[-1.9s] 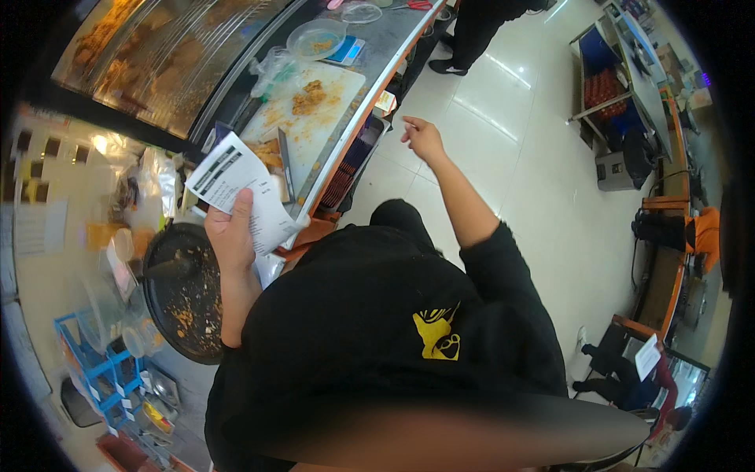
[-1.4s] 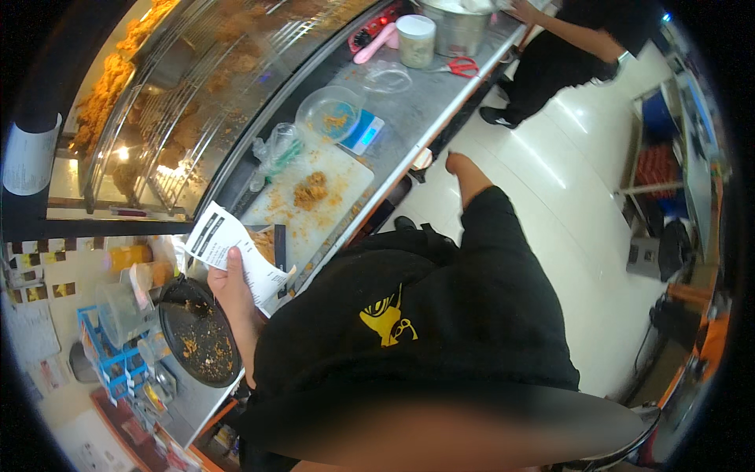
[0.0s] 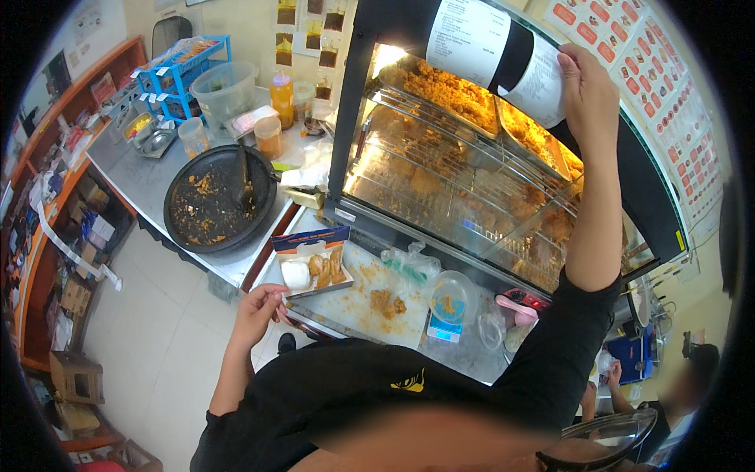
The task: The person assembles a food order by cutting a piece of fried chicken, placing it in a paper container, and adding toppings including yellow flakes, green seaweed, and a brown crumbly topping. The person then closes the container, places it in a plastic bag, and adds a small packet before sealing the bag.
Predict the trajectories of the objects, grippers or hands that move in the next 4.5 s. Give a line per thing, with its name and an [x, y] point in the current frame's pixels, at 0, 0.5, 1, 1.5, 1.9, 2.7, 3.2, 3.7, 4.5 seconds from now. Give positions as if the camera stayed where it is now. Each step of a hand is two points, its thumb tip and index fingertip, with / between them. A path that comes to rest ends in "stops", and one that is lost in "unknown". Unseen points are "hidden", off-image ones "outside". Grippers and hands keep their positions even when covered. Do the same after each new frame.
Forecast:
white order receipt: [540, 83] [575, 106] [579, 111] [579, 111] [579, 111] [579, 111] hidden hidden hidden
white order receipt with QR code: [468, 40] [468, 40] [468, 40] [468, 40] [469, 61] [143, 142] [78, 154] [101, 164] [131, 183]
blue Mang Katsu takeaway box: [313, 264] [313, 264] [313, 264] [313, 267] [313, 269] [151, 311] [98, 272] [77, 209] [112, 158]
left hand: [278, 294]/[286, 290] [280, 277]/[288, 273] [272, 281]/[262, 271] [283, 281]/[278, 286] [276, 289]/[275, 298] [135, 340]/[142, 350] [89, 302]/[98, 308] [69, 236]/[75, 242] [113, 162]/[117, 170]
right hand: [564, 56]/[563, 50] [593, 82]/[593, 76] [606, 253]/[597, 228] [559, 155]/[552, 139] [483, 74]/[497, 23] [131, 152]/[144, 87] [71, 156]/[82, 111] [104, 165]/[100, 151] [144, 134]/[149, 132]

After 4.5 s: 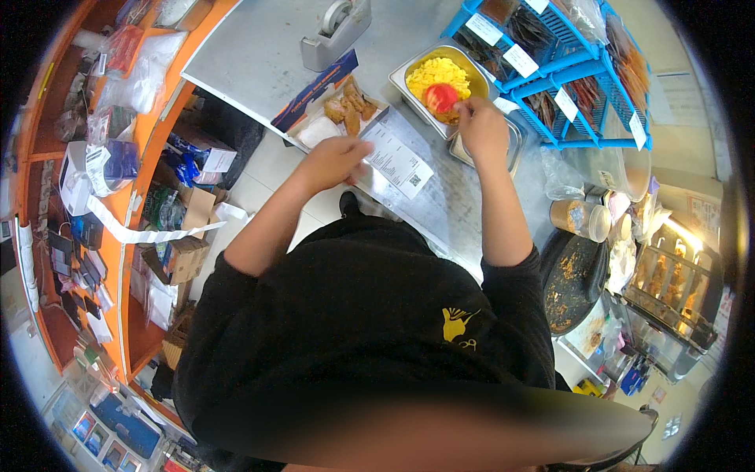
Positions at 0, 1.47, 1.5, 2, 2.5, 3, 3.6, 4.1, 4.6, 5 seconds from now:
red serving scoop: [441, 99] [450, 89] [446, 85] [354, 122] [353, 127] [353, 112] [447, 96] stops
left hand: [364, 142]/[361, 148] [346, 136]/[348, 116] [343, 142]/[346, 125] [343, 164]/[328, 160] [342, 164]/[324, 161] [338, 162]/[320, 158] [361, 164]/[366, 153] [339, 140]/[345, 128] [319, 140]/[312, 140] [335, 135]/[327, 133]
right hand: [463, 106]/[466, 103] [466, 107]/[461, 105] [463, 107]/[458, 105] [379, 145]/[377, 138] [380, 150]/[375, 143] [378, 139]/[377, 136] [476, 137]/[489, 114] [628, 156]/[632, 151] [615, 141]/[614, 137] [615, 140]/[610, 138]

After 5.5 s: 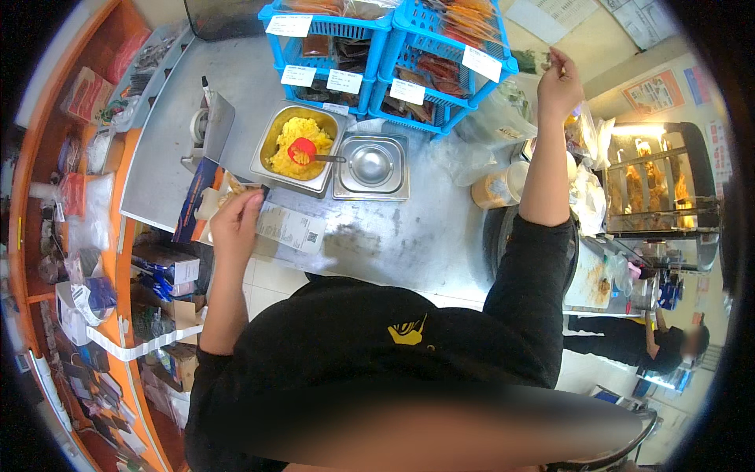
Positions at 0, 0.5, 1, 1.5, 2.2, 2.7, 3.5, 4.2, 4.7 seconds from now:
blue Mang Katsu takeaway box: [215, 201] [215, 201] [215, 201] [228, 221] [236, 240] [246, 246] [266, 227] [271, 229] [248, 239]
clear packet of green topping: [531, 61] [267, 168] [200, 226] [200, 226] [200, 226] [200, 226] hidden hidden hidden
clear packet of brown topping: hidden hidden outside [249, 150] [232, 215] [232, 215] hidden hidden hidden
left hand: [258, 201]/[256, 194] [272, 191]/[264, 170] [189, 225]/[171, 214] [209, 246]/[209, 248] [199, 222]/[205, 219] [212, 257]/[225, 242] [230, 189]/[247, 193] [254, 198]/[245, 203] [244, 231]/[239, 219]
right hand: [552, 59]/[551, 47] [392, 22]/[385, 15] outside [277, 128]/[270, 118] [274, 279]/[253, 254] [296, 251]/[284, 243] [303, 209]/[284, 225] [302, 226]/[318, 215] [282, 211]/[287, 193]

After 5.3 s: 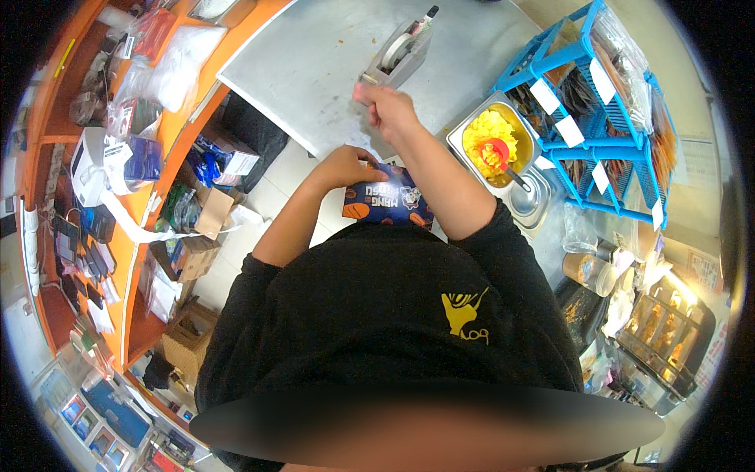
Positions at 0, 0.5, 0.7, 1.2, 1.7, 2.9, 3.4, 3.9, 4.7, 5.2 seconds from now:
white order receipt with QR code: [460, 187] [460, 187] [460, 187] [429, 167] [422, 189] hidden hidden hidden hidden hidden
blue Mang Katsu takeaway box: [387, 198] [398, 200] [399, 205] [397, 212] [363, 168] [412, 154] stops
plastic bag with blue box and receipt: [132, 162] [132, 162] [132, 162] [132, 162] [132, 162] [132, 162] [153, 175] [180, 168] [171, 160] [167, 160]
plastic bag with red boxes and receipt: [132, 118] [132, 118] [132, 118] [132, 118] [132, 118] [132, 118] [132, 118] [127, 124] [78, 102] hidden
left hand: [382, 181]/[371, 168] [381, 197]/[387, 165] [380, 203]/[389, 171] [375, 202]/[386, 169] [322, 153]/[311, 149] [208, 152]/[200, 144] [135, 204]/[139, 202] [150, 200]/[156, 198] [141, 191]/[149, 190] [137, 189]/[145, 189]
right hand: [360, 89]/[362, 95] [416, 168]/[415, 153] [416, 183]/[423, 164] [443, 184]/[435, 170] [408, 228]/[422, 200] [304, 160]/[293, 157] [178, 103]/[173, 104] [125, 106]/[131, 97] [71, 46]/[75, 50] unknown

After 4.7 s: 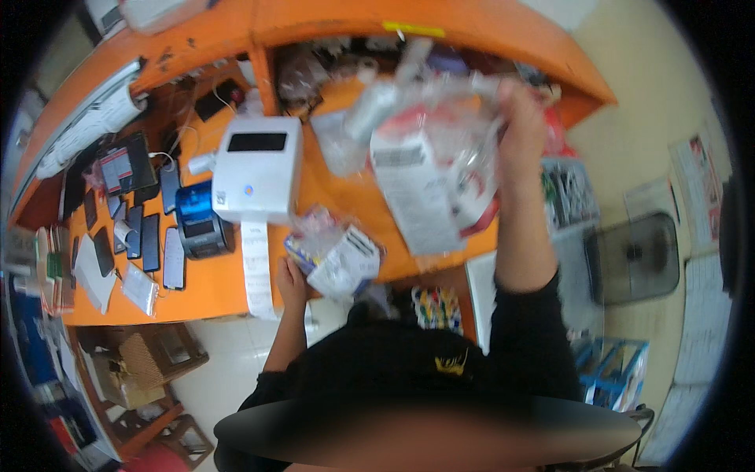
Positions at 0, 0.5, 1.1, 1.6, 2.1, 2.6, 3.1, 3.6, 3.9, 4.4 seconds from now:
plastic bag with blue box and receipt: [335, 254] [331, 249] [333, 252] [340, 269] [305, 259] [368, 282] stops
plastic bag with red boxes and receipt: [431, 171] [561, 140] [566, 54] outside [502, 12] [502, 12] hidden hidden hidden hidden
red and white paper food container: hidden hidden hidden hidden hidden hidden hidden outside outside [510, 470]
left hand: [290, 259]/[294, 263] [290, 255]/[294, 260] [292, 256]/[295, 261] [292, 267]/[297, 271] [272, 259]/[272, 252] [372, 263]/[368, 258] [510, 463]/[515, 462] [543, 431]/[549, 428] [540, 420]/[544, 418] [517, 452]/[526, 448]
right hand: [502, 96]/[486, 98] [659, 31]/[661, 56] unknown

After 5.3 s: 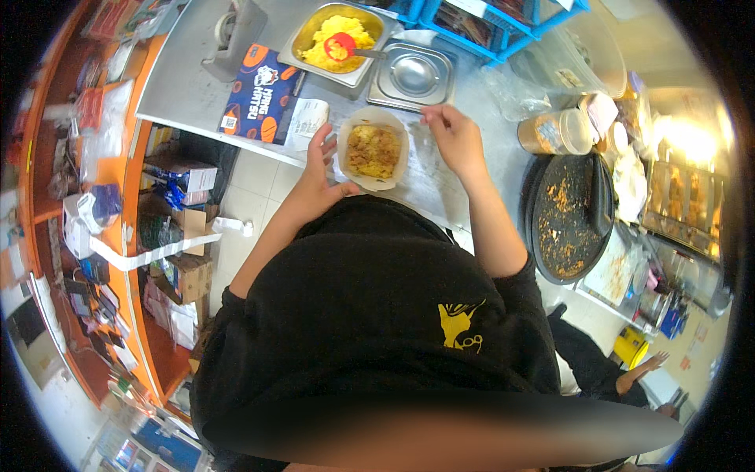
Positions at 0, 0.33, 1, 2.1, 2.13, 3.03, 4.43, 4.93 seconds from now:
white order receipt with QR code: [310, 122] [310, 122] [337, 125] [321, 121] [323, 121] [351, 103] [367, 348] [374, 389]
red serving scoop: [340, 47] [340, 47] [331, 67] [360, 61] [360, 62] hidden hidden hidden
left hand: [359, 186]/[325, 126] [325, 117]/[319, 100] [334, 77]/[344, 84] [321, 147]/[331, 158] [319, 148]/[330, 159] [330, 84]/[359, 76] [421, 339]/[439, 332] [408, 392]/[416, 395]
right hand: [431, 121]/[424, 114] [358, 56]/[367, 51] [354, 76]/[356, 76] [385, 60]/[387, 66] [385, 60]/[387, 65] [361, 139]/[375, 103] [339, 364]/[348, 355] [342, 390]/[350, 380]

